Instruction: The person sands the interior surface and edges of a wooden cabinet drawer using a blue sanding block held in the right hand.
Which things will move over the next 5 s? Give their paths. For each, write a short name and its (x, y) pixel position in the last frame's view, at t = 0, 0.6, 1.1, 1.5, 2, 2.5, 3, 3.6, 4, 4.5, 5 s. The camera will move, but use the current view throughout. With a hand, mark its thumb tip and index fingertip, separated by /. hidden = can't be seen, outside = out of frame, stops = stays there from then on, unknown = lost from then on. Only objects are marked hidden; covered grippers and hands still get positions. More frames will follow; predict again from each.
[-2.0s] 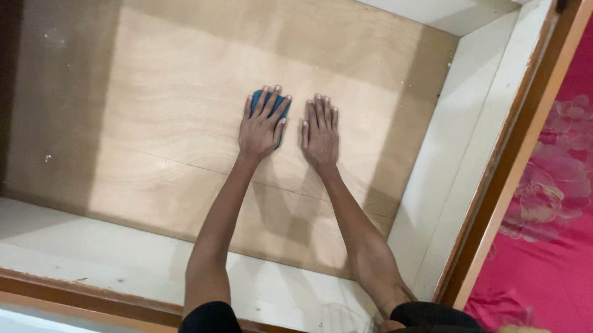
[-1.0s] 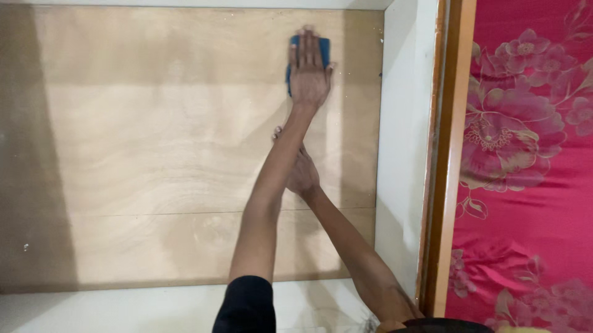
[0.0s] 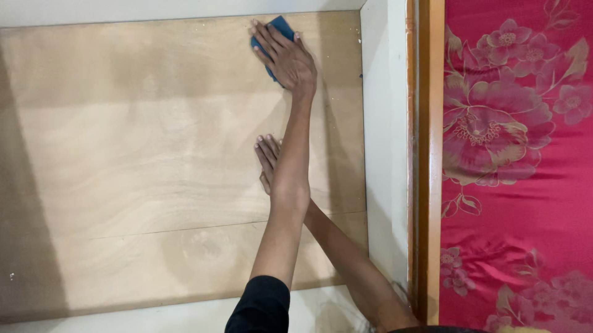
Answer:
blue sanding pad: (276, 44) (221, 42) (271, 41) (334, 45) (339, 85) (337, 101) (328, 80) (325, 85) (332, 86) (330, 109) (333, 143)
left hand: (294, 34)/(264, 25) (241, 40)/(214, 24) (296, 46)/(275, 24) (344, 58)/(337, 31) (341, 101)/(351, 75) (337, 96)/(355, 75) (346, 89)/(354, 68) (339, 94)/(351, 71) (345, 97)/(357, 73) (345, 117)/(356, 94) (347, 161)/(358, 133)
right hand: (263, 172)/(256, 144) (263, 176)/(259, 148) (260, 175)/(257, 150) (260, 176)/(255, 148) (258, 178)/(258, 156) (258, 181)/(259, 158) (254, 184)/(257, 160) (276, 176)/(272, 154) (389, 218)/(362, 195) (399, 208)/(351, 195) (401, 202)/(348, 184)

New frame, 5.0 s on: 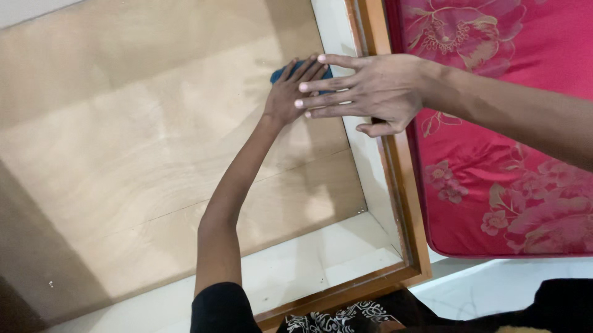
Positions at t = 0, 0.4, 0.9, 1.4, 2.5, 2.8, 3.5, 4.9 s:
blue sanding pad: (302, 79) (321, 124) (325, 142) (324, 149) (272, 151) (228, 171) (201, 189) (204, 153)
left hand: (320, 95)/(325, 60) (335, 133)/(334, 106) (340, 156)/(341, 125) (337, 168)/(340, 140) (262, 151)/(278, 143) (198, 176)/(231, 153) (153, 229)/(128, 215) (143, 176)/(125, 157)
right hand: (365, 122)/(307, 115) (357, 123)/(322, 106) (356, 117)/(331, 100) (357, 116)/(332, 97) (355, 104)/(329, 85) (347, 89)/(330, 66) (290, 129)/(285, 92) (207, 164)/(182, 166)

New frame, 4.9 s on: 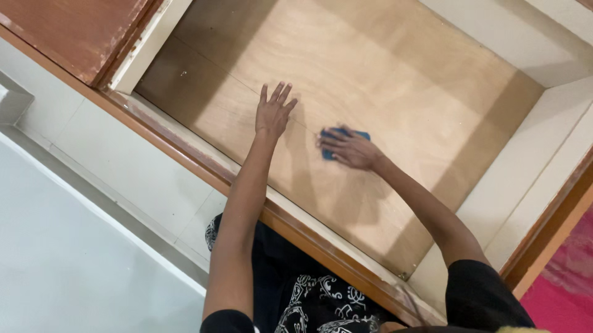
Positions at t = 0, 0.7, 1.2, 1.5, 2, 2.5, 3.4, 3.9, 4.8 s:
blue sanding pad: (345, 144) (340, 115) (326, 110) (307, 120) (291, 111) (305, 92) (274, 87) (315, 35) (324, 47)
left hand: (289, 115)/(297, 98) (299, 92)/(306, 64) (290, 54)/(290, 21) (290, 49)/(289, 15) (287, 48)/(286, 19) (287, 45)/(287, 16) (255, 26)/outside (250, 22)/outside (251, 34)/(256, 8)
right hand: (334, 152)/(320, 136) (326, 129)/(319, 112) (312, 127)/(301, 109) (298, 137)/(284, 123) (280, 129)/(266, 113) (289, 108)/(283, 88) (261, 100)/(250, 82) (292, 46)/(287, 23) (313, 57)/(305, 36)

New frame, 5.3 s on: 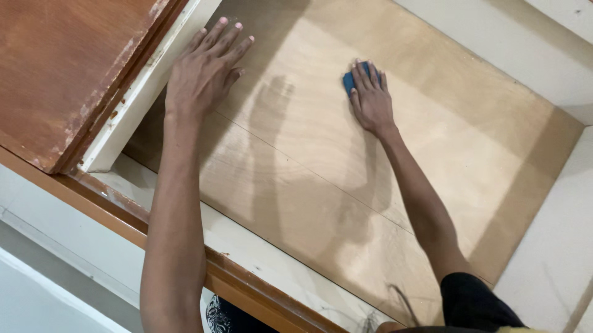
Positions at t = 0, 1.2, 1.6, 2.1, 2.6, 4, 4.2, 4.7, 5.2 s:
blue sanding pad: (363, 83) (345, 138) (324, 157) (308, 232) (324, 246) (360, 238) (362, 260) (342, 270) (310, 233)
left hand: (244, 72)/(251, 41) (255, 65)/(261, 31) (262, 77)/(265, 44) (322, 175)/(329, 141) (259, 181)/(245, 150) (282, 182)/(275, 159) stops
right hand: (344, 92)/(346, 64) (340, 147)/(331, 125) (321, 167)/(315, 144) (305, 243)/(288, 226) (323, 260)/(307, 240) (351, 253)/(345, 229) (358, 278)/(340, 258) (340, 287)/(324, 266) (305, 243)/(298, 219)

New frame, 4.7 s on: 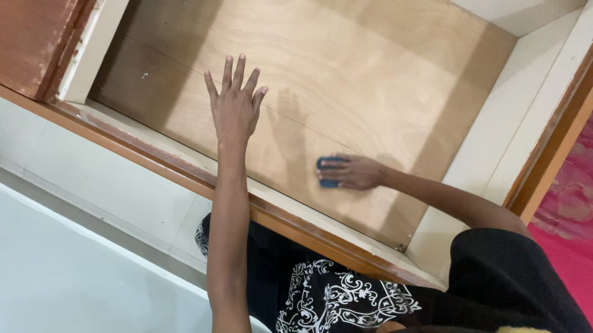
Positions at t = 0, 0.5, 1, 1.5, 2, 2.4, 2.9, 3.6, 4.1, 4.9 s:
blue sanding pad: (336, 172) (303, 144) (297, 122) (317, 120) (296, 108) (289, 55) (347, 25) outside (397, 27) (378, 47)
left hand: (266, 87)/(257, 69) (266, 88)/(256, 72) (268, 95)/(259, 77) (317, 111)/(303, 90) (324, 107)/(315, 86) (312, 52)/(294, 31) (358, 30)/(362, 7) (381, 2)/outside (405, 41)/(411, 19) (391, 64)/(398, 43)
right hand: (336, 187)/(320, 172) (300, 153)/(290, 133) (288, 140)/(280, 121) (378, 116)/(383, 95) (373, 126)/(384, 106) (365, 122)/(380, 102) (363, 121)/(376, 101) stops

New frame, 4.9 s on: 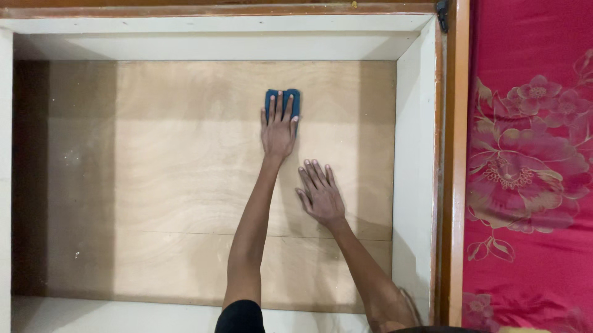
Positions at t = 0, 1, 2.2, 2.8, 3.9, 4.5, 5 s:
blue sanding pad: (282, 111) (293, 140) (299, 167) (346, 146) (310, 147) (293, 147) (314, 76)
left hand: (301, 121)/(297, 99) (263, 151)/(253, 132) (258, 153)/(253, 134) (258, 153)/(253, 135) (264, 151)/(258, 132) stops
right hand: (299, 190)/(302, 166) (302, 188)/(310, 162) (297, 176)/(290, 154) (325, 172)/(320, 151) (299, 170)/(292, 150) (288, 161)/(276, 145) (292, 100)/(286, 78)

